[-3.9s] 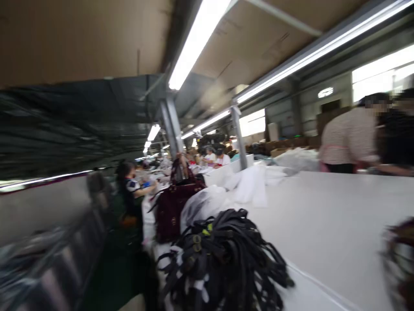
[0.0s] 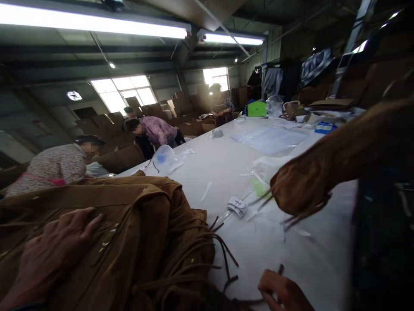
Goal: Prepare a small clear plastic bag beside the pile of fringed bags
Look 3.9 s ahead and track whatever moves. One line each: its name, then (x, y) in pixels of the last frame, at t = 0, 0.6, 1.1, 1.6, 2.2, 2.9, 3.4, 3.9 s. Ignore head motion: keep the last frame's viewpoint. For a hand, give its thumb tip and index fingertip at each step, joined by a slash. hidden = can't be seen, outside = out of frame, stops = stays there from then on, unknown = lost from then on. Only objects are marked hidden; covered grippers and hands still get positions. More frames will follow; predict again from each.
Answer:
right hand: (266, 288)/(261, 295) (271, 251)/(262, 238) (277, 258)/(264, 243) (279, 257)/(273, 252) (280, 252)/(283, 256) (286, 227)/(278, 222) unknown

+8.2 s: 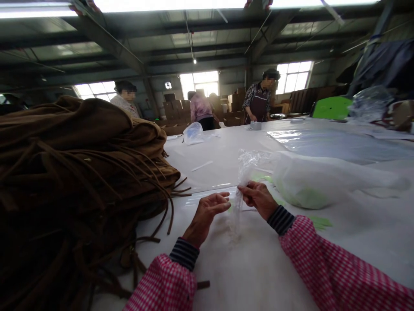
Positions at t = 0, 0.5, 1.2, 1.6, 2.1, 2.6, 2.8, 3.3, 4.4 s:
small clear plastic bag: (240, 192) (223, 195) (215, 191) (211, 191) (208, 197) (210, 201) (212, 198) (214, 197) (211, 202)
left hand: (231, 206)/(228, 209) (228, 204)/(226, 209) (219, 196)/(218, 192) (213, 194)/(209, 185) (207, 191)/(205, 185) (207, 193)/(207, 186) (212, 194)/(210, 186) (214, 199)/(214, 188) (214, 196)/(214, 189)
right hand: (237, 186)/(242, 192) (231, 189)/(234, 200) (233, 194)/(237, 202) (225, 216)/(234, 222) (223, 222)/(233, 227) (225, 215)/(235, 220) (227, 205)/(236, 212) (237, 188)/(241, 189) (226, 208)/(226, 209)

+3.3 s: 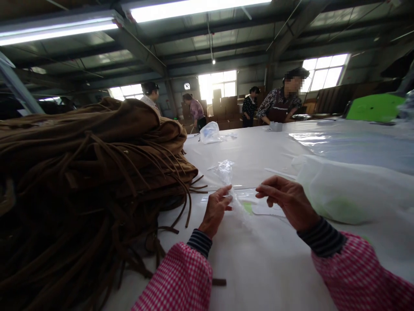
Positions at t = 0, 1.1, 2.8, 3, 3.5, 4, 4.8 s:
small clear plastic bag: (232, 195) (230, 200) (237, 192) (235, 189) (234, 189) (240, 197) (227, 188)
left hand: (232, 197)/(232, 186) (232, 195)/(232, 188) (237, 206)/(233, 191) (236, 202)/(230, 189) (240, 196)/(231, 185) (234, 189)/(237, 196) (241, 204)/(234, 189)
right hand: (260, 188)/(262, 189) (246, 208)/(246, 208) (245, 205)/(249, 215) (245, 204)/(246, 212) (247, 202)/(246, 203) (251, 205)/(252, 211) (253, 199)/(254, 203)

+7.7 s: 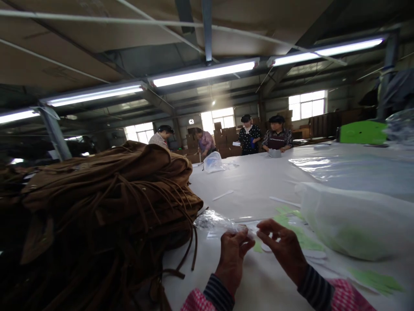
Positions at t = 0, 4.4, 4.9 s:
right hand: (257, 231)/(258, 231) (252, 240)/(247, 238) (245, 249)/(246, 239)

